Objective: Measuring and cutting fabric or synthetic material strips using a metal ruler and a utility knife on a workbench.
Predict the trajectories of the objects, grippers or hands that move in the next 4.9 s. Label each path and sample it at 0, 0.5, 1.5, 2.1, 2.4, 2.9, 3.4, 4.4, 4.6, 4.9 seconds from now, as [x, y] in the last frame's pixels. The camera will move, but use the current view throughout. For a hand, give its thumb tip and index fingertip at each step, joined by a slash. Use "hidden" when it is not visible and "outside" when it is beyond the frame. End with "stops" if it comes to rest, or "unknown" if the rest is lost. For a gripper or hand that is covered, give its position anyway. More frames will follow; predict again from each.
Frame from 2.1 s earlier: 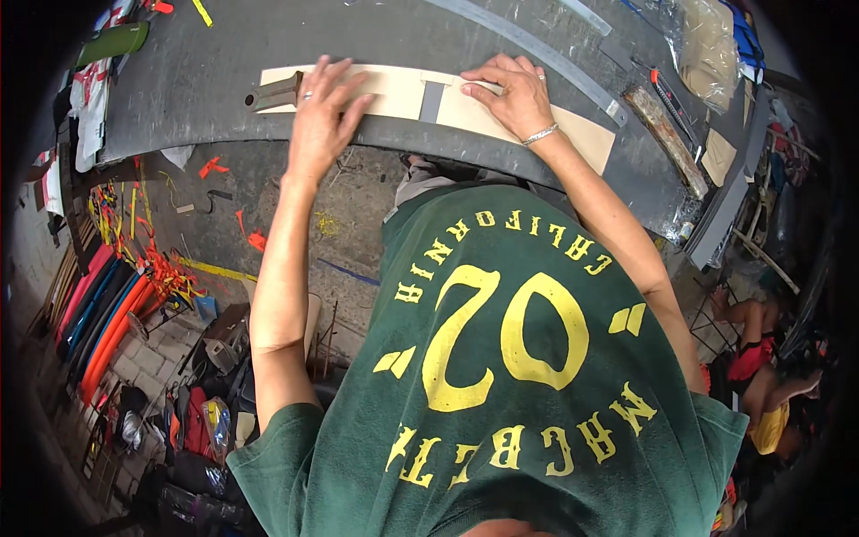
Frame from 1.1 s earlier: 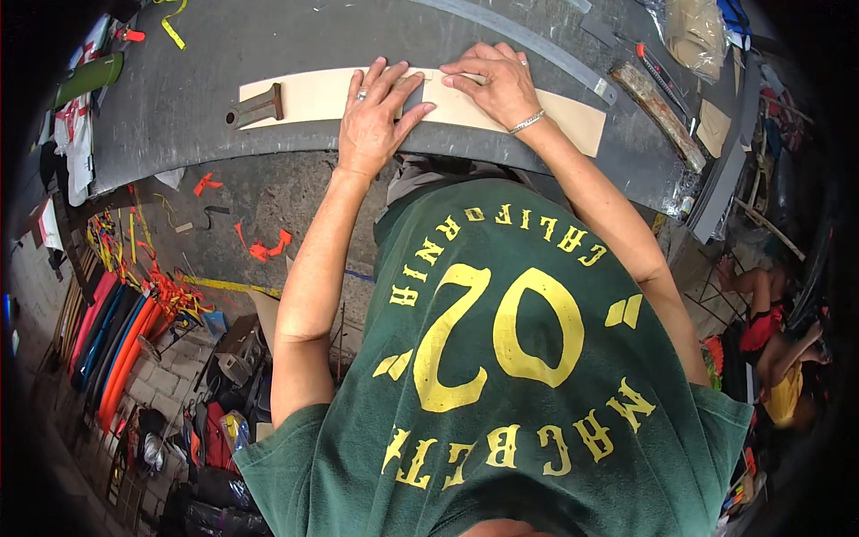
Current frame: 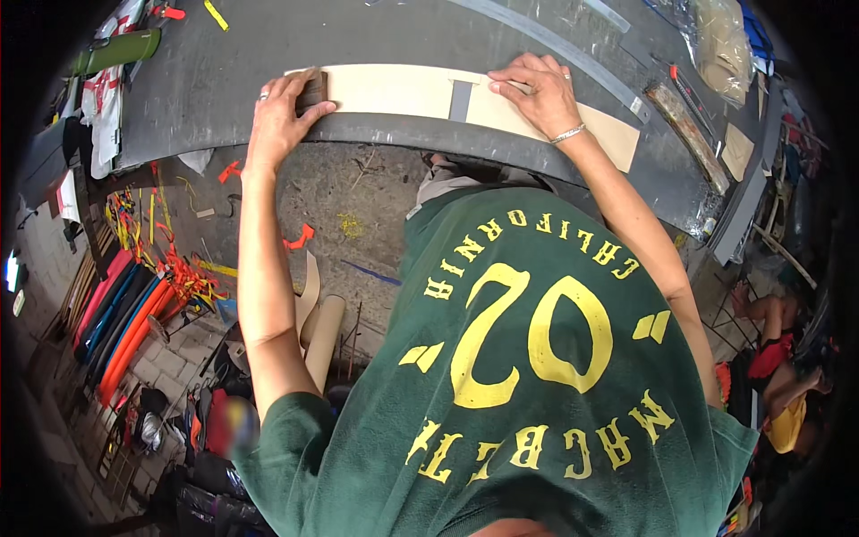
small rusty metal weight: [309, 91] [334, 39] [342, 22] [342, 22] [342, 22] [342, 22] [342, 22] [342, 22] [359, 21] [356, 19]
left hand: [338, 100]/[319, 63] [337, 50]/[343, 18] [440, 77]/[436, 63] [441, 77]/[438, 64] [442, 77]/[441, 64] [468, 99]/[450, 79] [476, 103]/[449, 78] [471, 117]/[443, 66] [376, 51]/[359, 18] [361, 34]/[344, 8]
right hand: [498, 88]/[499, 78] [501, 89]/[503, 81] [499, 89]/[500, 80] [500, 90]/[499, 78] [500, 90]/[500, 79] [500, 89]/[501, 82] [500, 90]/[500, 81] [483, 119]/[465, 91] [469, 121]/[461, 89] [472, 123]/[465, 88]

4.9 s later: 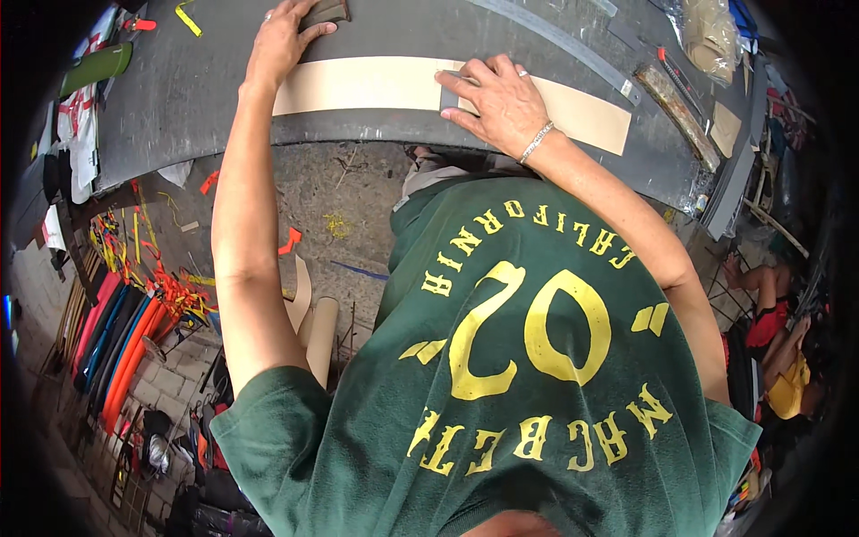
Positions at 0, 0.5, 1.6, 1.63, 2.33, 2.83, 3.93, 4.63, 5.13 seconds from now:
small rusty metal weight: [326, 12] [384, 70] [267, 103] stops
plastic-wrapped rusty bar: [678, 115] [678, 115] [678, 115] [678, 115] [678, 115] [645, 92] [687, 127] stops
long steel ruler: [541, 26] [541, 26] [541, 26] [541, 26] [541, 26] [541, 26] [541, 26] [477, 5] [559, 15]
utility knife with red end: [680, 81] [680, 81] [680, 81] [680, 81] [680, 81] [680, 81] [680, 81] [719, 105] [658, 213]
left hand: [332, 27]/[313, 3] [392, 88]/[381, 52] [437, 88]/[444, 53] [438, 87]/[447, 52] [470, 105]/[471, 78] [463, 113]/[457, 83] [481, 121]/[468, 82] [398, 6]/outside outside
right hand: [454, 109]/[444, 74] [454, 111]/[446, 77] [459, 119]/[448, 76] [461, 122]/[450, 77] [616, 126]/[623, 101] [657, 117]/[671, 93] [647, 111]/[658, 83] [716, 125]/[722, 108] [644, 220]/[660, 199]

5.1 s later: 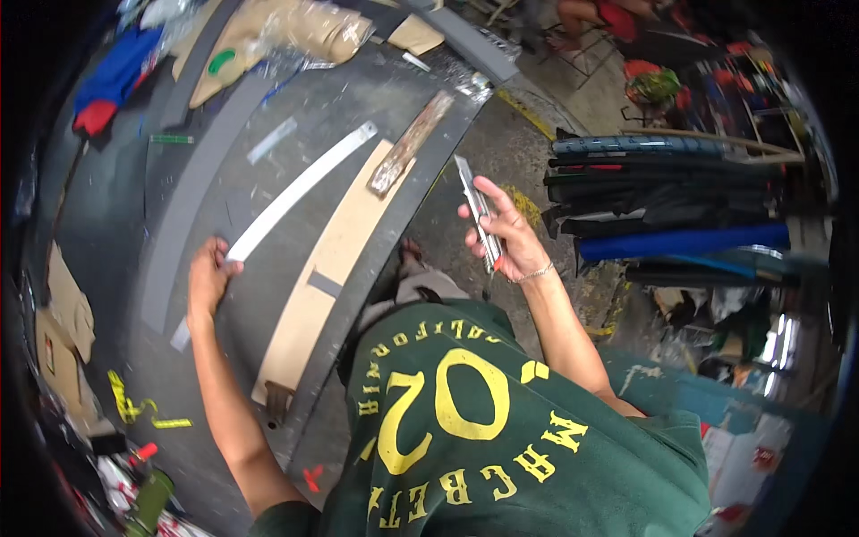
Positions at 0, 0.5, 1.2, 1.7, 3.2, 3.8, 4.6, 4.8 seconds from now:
long steel ruler: [275, 212] [261, 270] [361, 370] [321, 307] [341, 265] stops
utility knife with red end: [479, 215] [525, 216] [444, 321] [385, 293] [385, 251] stops
left hand: [241, 266]/[226, 254] [233, 275]/[214, 290] [397, 328]/[373, 324] [328, 279]/[287, 252] unknown
right hand: [489, 217]/[483, 177] [505, 229]/[505, 224] [432, 321]/[435, 305] [385, 297]/[396, 298] [379, 277]/[386, 278] stops

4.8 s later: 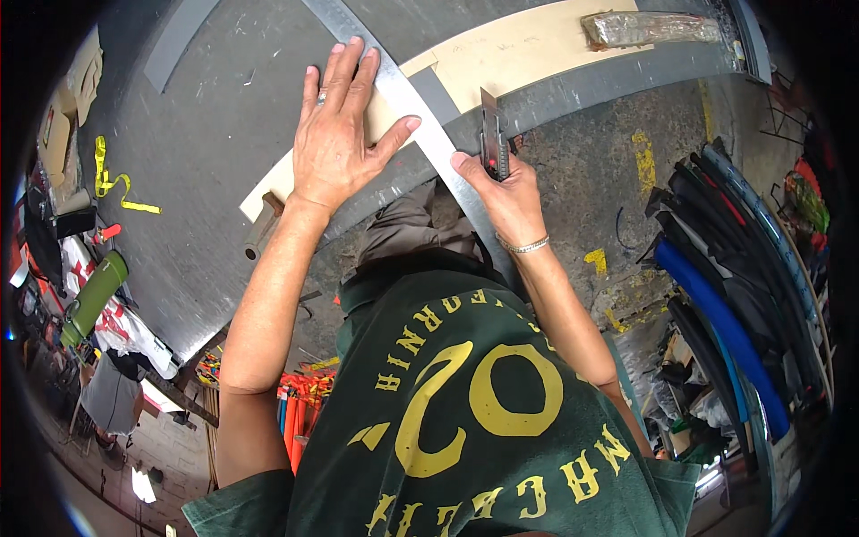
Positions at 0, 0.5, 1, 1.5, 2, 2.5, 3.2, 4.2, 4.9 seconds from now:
right hand: [458, 160]/[463, 165] [457, 159]/[464, 167] [456, 161]/[463, 168] [459, 163]/[465, 166] [458, 164]/[466, 169] [459, 161]/[466, 170] [461, 161]/[465, 167] [464, 162]/[471, 166] [469, 157]/[483, 159]

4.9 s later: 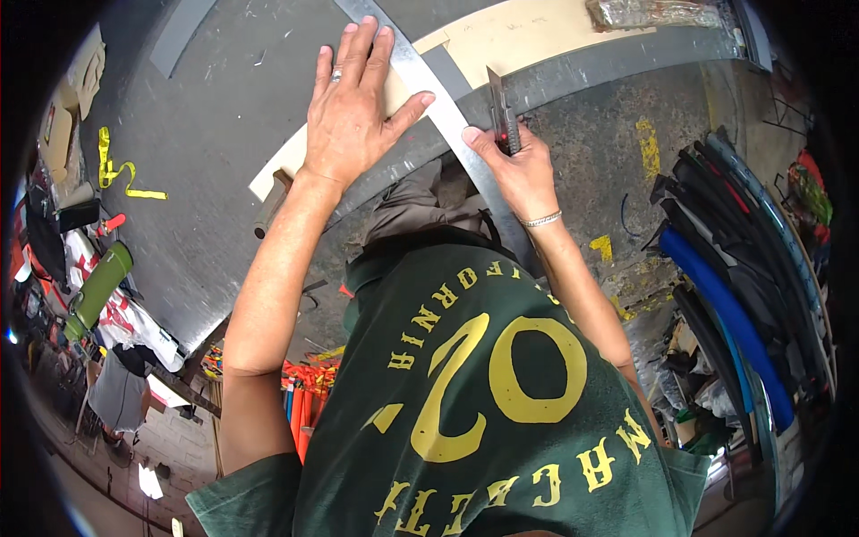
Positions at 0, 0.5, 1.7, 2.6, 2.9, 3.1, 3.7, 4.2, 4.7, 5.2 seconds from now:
long steel ruler: [442, 106] [447, 104] [461, 116] [461, 115] [461, 114] [460, 119] [464, 117] [465, 118] [465, 119] [473, 123]
utility knife with red end: [503, 113] [461, 92] [468, 106] [465, 89] [461, 89] [470, 105] [468, 97] [469, 90] [465, 89] [505, 145]
right hand: [471, 134]/[484, 137] [486, 128]/[469, 72] [498, 154]/[480, 96] [491, 124]/[472, 71] [489, 126]/[468, 69] [497, 147]/[476, 88] [494, 133]/[481, 79] [491, 126]/[475, 70] [494, 130]/[479, 72] [522, 177]/[511, 124]

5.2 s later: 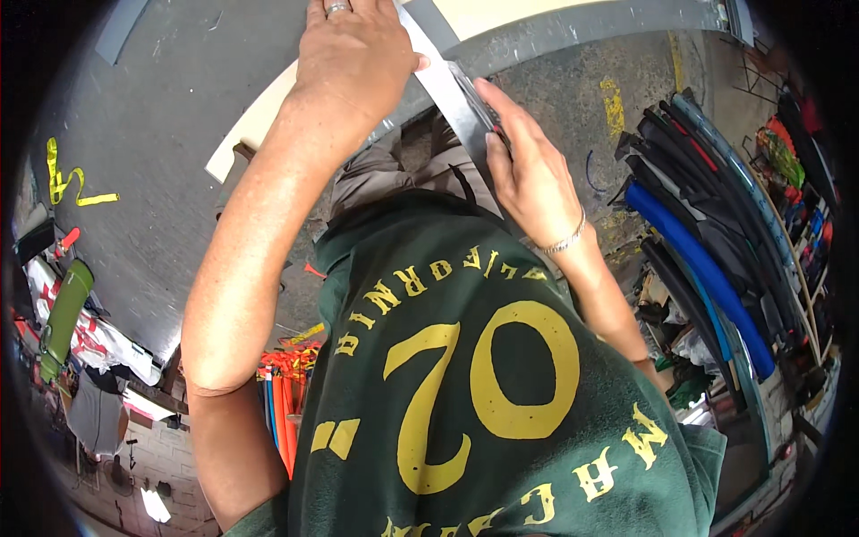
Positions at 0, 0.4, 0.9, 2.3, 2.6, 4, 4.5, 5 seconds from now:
long steel ruler: [440, 81] hidden hidden [409, 69] [444, 43] [451, 34] stops
utility knife with red end: [476, 102] [439, 44] [432, 42] [476, 125] [508, 98] [502, 61] stops
right hand: [495, 135]/[483, 80] [464, 82]/[449, 25] [459, 81]/[441, 22] [465, 132]/[471, 132] [487, 101]/[491, 108] [467, 70]/[489, 88] stops

